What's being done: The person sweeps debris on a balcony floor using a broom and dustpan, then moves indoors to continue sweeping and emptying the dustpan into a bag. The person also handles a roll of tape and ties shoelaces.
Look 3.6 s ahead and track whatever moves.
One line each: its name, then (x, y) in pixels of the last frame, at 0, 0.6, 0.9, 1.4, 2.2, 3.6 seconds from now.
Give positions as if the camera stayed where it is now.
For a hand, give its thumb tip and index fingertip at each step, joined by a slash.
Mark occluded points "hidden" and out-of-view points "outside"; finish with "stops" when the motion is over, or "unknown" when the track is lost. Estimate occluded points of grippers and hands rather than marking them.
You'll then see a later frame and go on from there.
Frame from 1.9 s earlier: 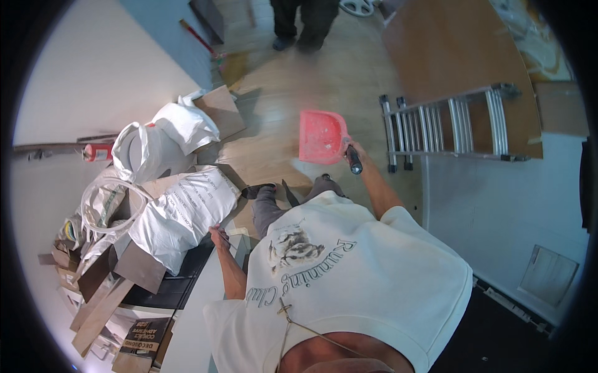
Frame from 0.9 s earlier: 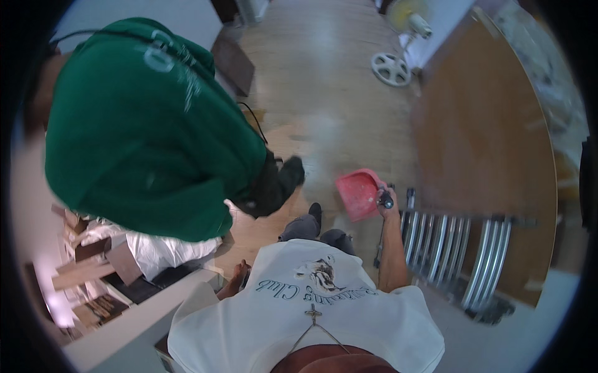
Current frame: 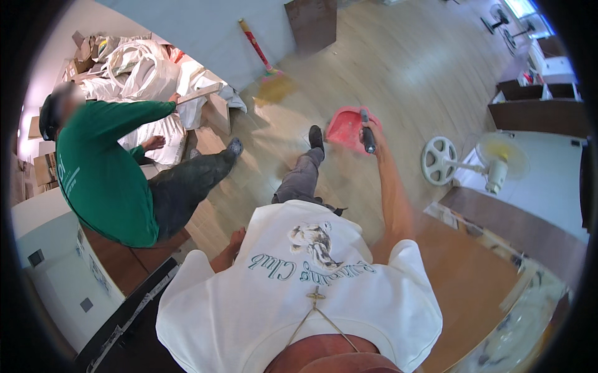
pink dustpan: (351, 131) (330, 63) (323, 51) (333, 49) (333, 49) hidden
flat gray scraper: (220, 208) (269, 197) (296, 152) (328, 61) (437, 19) (511, 48)
left hand: (243, 226)/(246, 234) (258, 169)/(267, 179) (272, 124)/(282, 132) (319, 35)/(324, 45) (448, 9)/(442, 14) unknown
right hand: (364, 121)/(361, 123) (333, 49)/(333, 53) (317, 42)/(317, 45) (370, 46)/(370, 49) (486, 38)/(478, 37) (514, 51)/(512, 52)

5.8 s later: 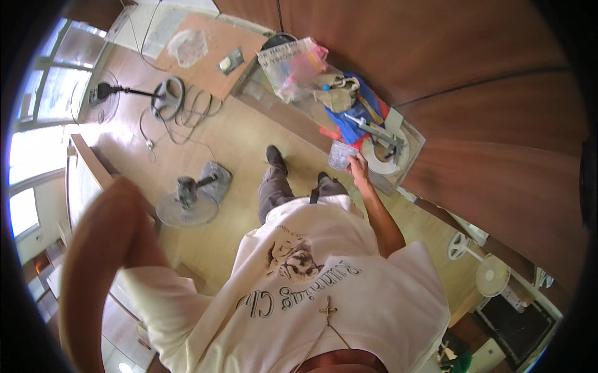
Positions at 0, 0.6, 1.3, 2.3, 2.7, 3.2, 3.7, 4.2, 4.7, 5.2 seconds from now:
flat gray scraper: (343, 155) (284, 126) (319, 138) (317, 135) (312, 133) (300, 146) (299, 142) (316, 142) (325, 135) (325, 135)
caulking gun: (376, 131) (376, 131) (373, 129) (370, 132) (365, 128) (332, 114) (340, 114) stops
right hand: (347, 155)/(347, 153) (296, 134)/(295, 134) (383, 138)/(391, 129) (382, 147)/(384, 132) (381, 142)/(380, 128) (347, 120)/(342, 109) (366, 161)/(380, 153) (363, 168)/(376, 155) (398, 182)/(398, 168) (389, 182)/(387, 174)

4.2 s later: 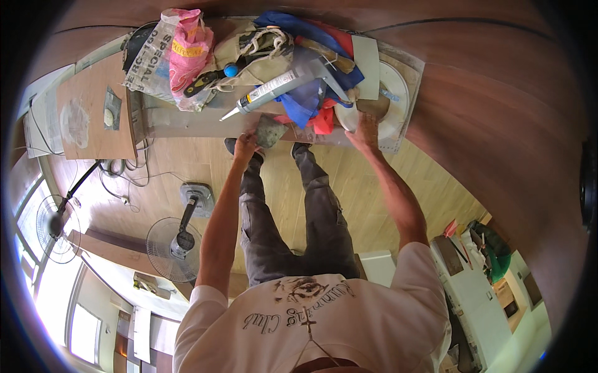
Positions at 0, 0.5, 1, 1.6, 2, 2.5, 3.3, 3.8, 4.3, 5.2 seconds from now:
large white tape roll: (374, 104) (389, 133) (378, 145) (383, 142) (375, 145) (383, 165) (364, 160) (390, 128) (385, 112) (378, 108)
left hand: (254, 137)/(256, 133) (301, 154)/(299, 147) (389, 135)/(387, 137) (393, 143)/(373, 139) (381, 139)/(377, 140) (333, 168)/(356, 161) (290, 165)/(330, 152) (331, 118)/(348, 118) (338, 110)/(349, 110) (347, 117)/(342, 118)
right hand: (348, 133)/(361, 109) (406, 169)/(400, 138) (392, 174)/(385, 154) (406, 164)/(411, 150) (389, 203)/(394, 188) (388, 157)/(381, 149) (397, 147)/(378, 138) (416, 151)/(403, 138) (412, 129)/(399, 121) (402, 125)/(406, 123)

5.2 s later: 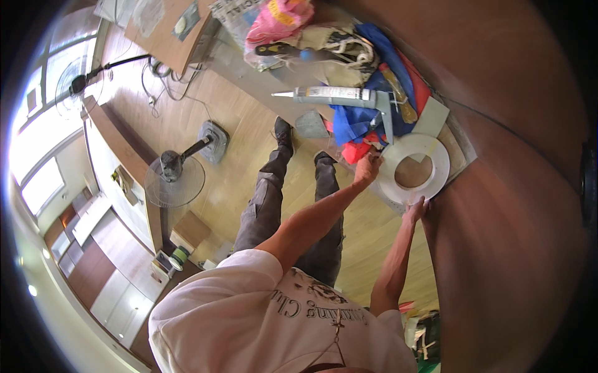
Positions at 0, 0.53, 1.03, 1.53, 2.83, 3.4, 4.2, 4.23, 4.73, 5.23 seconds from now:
left hand: (382, 159)/(377, 157) (370, 188)/(366, 179) (329, 185)/(314, 174) (252, 184)/(250, 174) (263, 175)/(265, 172) (282, 144)/(284, 141) (272, 139)/(275, 138) (271, 137)/(274, 135) (280, 140)/(283, 137) (274, 145)/(274, 143)
right hand: (423, 196)/(428, 197) (400, 202)/(412, 204) (331, 180)/(320, 171) (279, 159)/(282, 145) (313, 167)/(315, 159) (289, 136)/(287, 134) (287, 140)/(291, 138) (292, 137)/(296, 137) (290, 139)/(291, 135) (299, 138)/(302, 137)

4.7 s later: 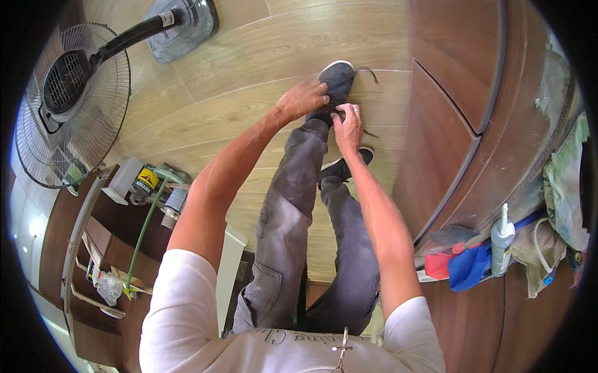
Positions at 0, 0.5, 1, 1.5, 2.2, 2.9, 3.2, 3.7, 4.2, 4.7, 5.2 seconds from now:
left hand: (316, 101)/(323, 99) (297, 98)/(299, 95) (322, 97)/(322, 98) (297, 101)/(299, 99) (304, 88)/(309, 83) (324, 106)/(322, 105) (327, 105)/(329, 112) (327, 111)/(329, 112) (310, 103)/(310, 107) (295, 101)/(294, 102) (255, 171)/(258, 168)
right hand: (336, 115)/(341, 109) (348, 121)/(351, 121) (334, 94)/(333, 93) (330, 104)/(327, 105) (326, 103)/(327, 103) (329, 104)/(330, 104) (335, 111)/(340, 105) (333, 113)/(335, 111) (342, 113)/(344, 112) (340, 135)/(348, 122) (442, 208)/(424, 205)

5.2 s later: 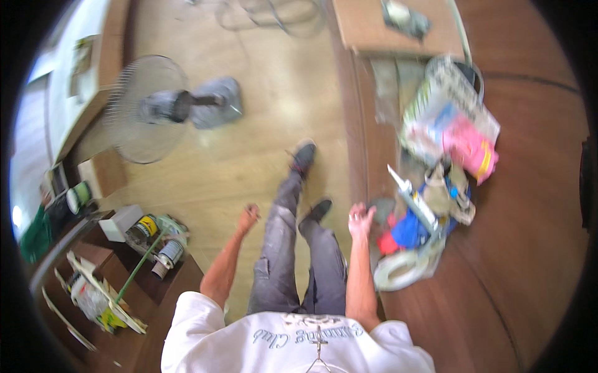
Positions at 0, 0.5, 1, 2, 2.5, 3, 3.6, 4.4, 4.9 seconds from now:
flat gray scraper: (381, 210) (331, 228) (262, 164) (239, 334) (249, 354) (260, 372) outside outside outside
left hand: (256, 206)/(256, 207) (323, 225)/(323, 220) (208, 204)/(218, 189) (238, 341)/(239, 335) (253, 360)/(253, 357) outside outside outside outside
right hand: (377, 209)/(364, 210) (336, 247)/(337, 250) (250, 179)/(249, 174) (231, 338)/(232, 331) (244, 355)/(246, 353) outside/(259, 372) outside outside outside

